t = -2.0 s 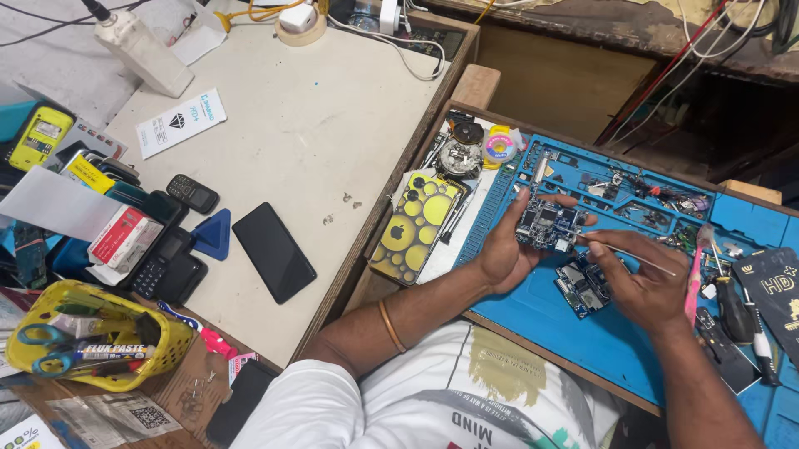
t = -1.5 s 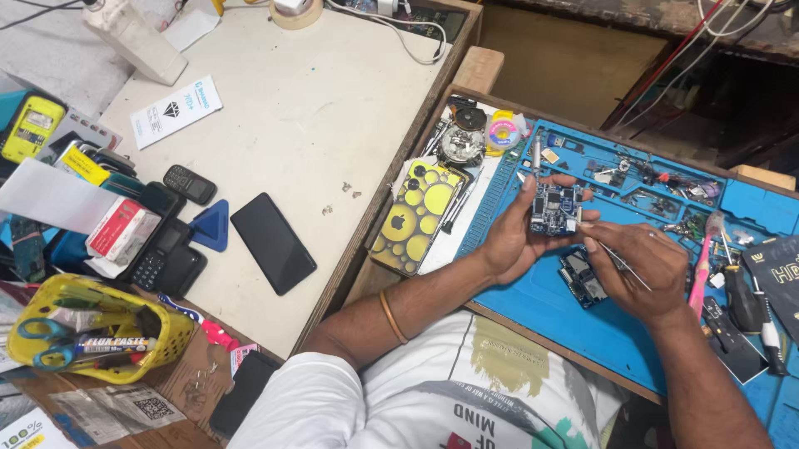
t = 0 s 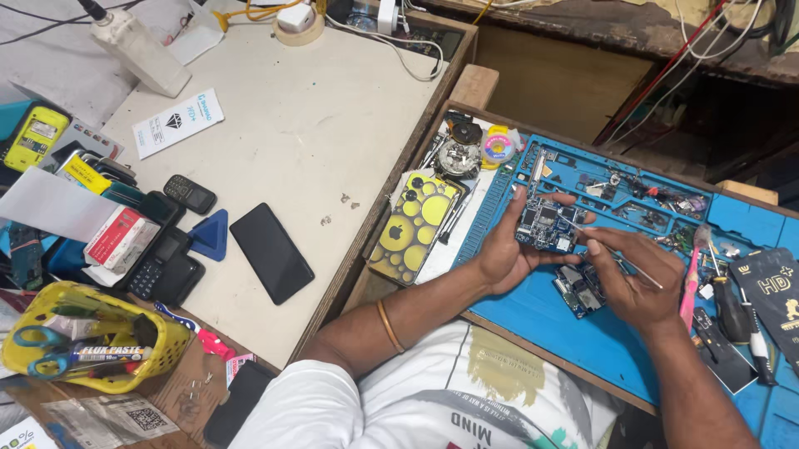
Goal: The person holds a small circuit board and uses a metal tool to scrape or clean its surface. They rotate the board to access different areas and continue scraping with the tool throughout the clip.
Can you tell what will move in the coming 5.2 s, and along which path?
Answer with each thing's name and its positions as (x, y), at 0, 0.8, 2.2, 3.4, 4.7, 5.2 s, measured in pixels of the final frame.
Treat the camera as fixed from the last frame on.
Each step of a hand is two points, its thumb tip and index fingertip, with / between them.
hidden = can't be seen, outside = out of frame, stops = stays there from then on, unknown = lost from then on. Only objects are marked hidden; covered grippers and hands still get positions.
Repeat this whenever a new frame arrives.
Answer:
small blue circuit board: (547, 224) (545, 221) (558, 236) (557, 233) (554, 223) (554, 224)
thin metal tweezers: (618, 256) (607, 256) (628, 251) (632, 252) (601, 262) (600, 258)
left hand: (518, 188)/(572, 200) (521, 189)/(570, 195) (544, 207)/(585, 225) (539, 203)/(585, 215) (534, 201)/(564, 197) (547, 210)/(562, 194)
right hand: (590, 243)/(589, 232) (589, 247)/(591, 234) (606, 248)/(603, 235) (608, 245)/(606, 233) (577, 249)/(574, 237) (579, 246)/(578, 232)

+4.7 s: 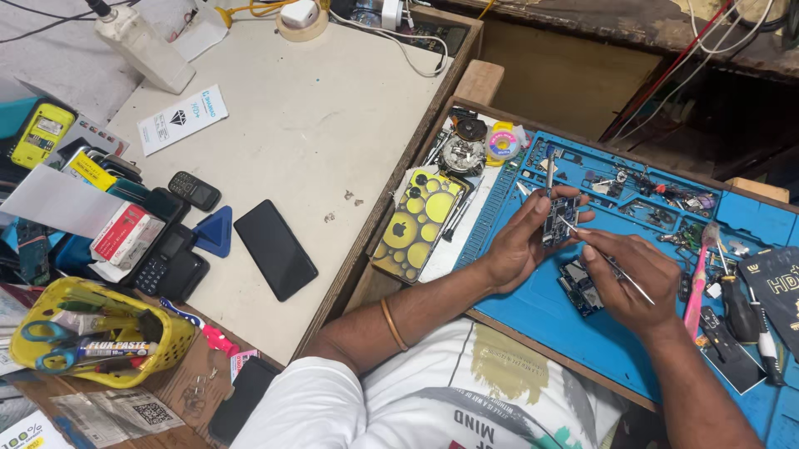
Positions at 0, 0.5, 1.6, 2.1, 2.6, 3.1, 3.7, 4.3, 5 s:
thin metal tweezers: (608, 261) (608, 257) (597, 264) (611, 265) (604, 261) (599, 268) (626, 259) (631, 258) (639, 268)
left hand: (541, 198)/(572, 194) (554, 208)/(569, 191) (523, 183)/(572, 192) (519, 180)/(571, 190) (519, 183)/(572, 197) (519, 183)/(570, 194) (545, 209)/(585, 218) (541, 202)/(588, 220) (534, 197)/(581, 213)
right hand: (584, 248)/(581, 235) (586, 245)/(585, 230) (578, 256)/(574, 238) (583, 251)/(581, 236) (584, 248)/(580, 233) (578, 258)/(575, 243) (601, 250)/(598, 236) (605, 249)/(599, 237) (608, 246)/(605, 238)

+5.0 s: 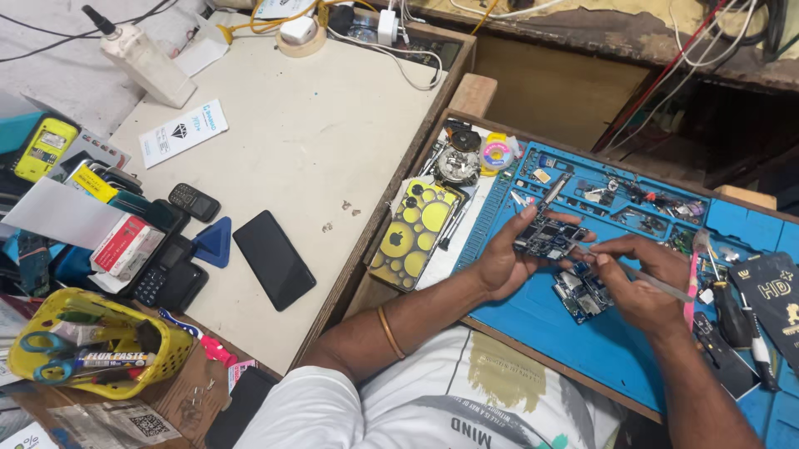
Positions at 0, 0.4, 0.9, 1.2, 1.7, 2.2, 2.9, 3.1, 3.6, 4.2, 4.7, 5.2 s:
small blue circuit board: (549, 238) (545, 227) (542, 229) (547, 230) (547, 232) (557, 243) (526, 254) (531, 259) (542, 258) (563, 204) (567, 209) (565, 202)
thin metal tweezers: (632, 273) hidden hidden hidden (624, 267) (657, 254) hidden hidden hidden (641, 250) (611, 249) (612, 265)
left hand: (528, 206)/(574, 220) (524, 199)/(568, 203) (522, 199)/(564, 207) (529, 198)/(569, 207) (524, 203)/(564, 210) (557, 227)/(577, 222) (546, 277)/(555, 243) (550, 283)/(558, 245) (567, 281)/(572, 241) (537, 171)/(587, 174) (540, 168)/(593, 185) (534, 164)/(588, 183)
right hand: (601, 252)/(598, 245) (654, 325)/(659, 306) (642, 337)/(649, 325) (616, 332)/(624, 323) (608, 249)/(608, 237) (643, 243)/(634, 226) outside outside outside (634, 254)/(635, 224) (602, 245)/(606, 229) (593, 252)/(594, 237)

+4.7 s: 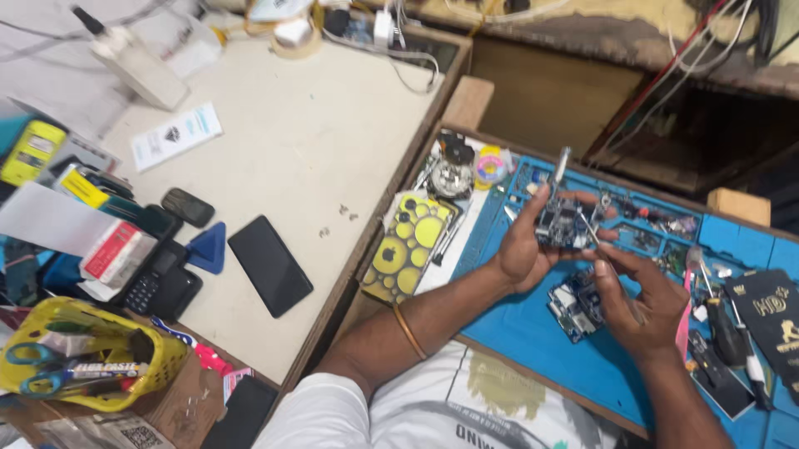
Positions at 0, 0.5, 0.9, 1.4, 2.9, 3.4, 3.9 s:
thin metal tweezers: (612, 266) (612, 281) (602, 264) (602, 268) (596, 278) stops
left hand: (540, 184)/(593, 201) (534, 180)/(588, 200) (557, 198)/(594, 200) (552, 196)/(588, 200) (543, 189)/(586, 205) (535, 185)/(578, 209) (541, 185)/(586, 211)
right hand: (603, 262)/(607, 245) (593, 268)/(594, 253) (594, 268)/(597, 249) (594, 266)/(598, 252) (583, 274)/(583, 258) (581, 278)/(581, 259) (580, 283)/(579, 264)

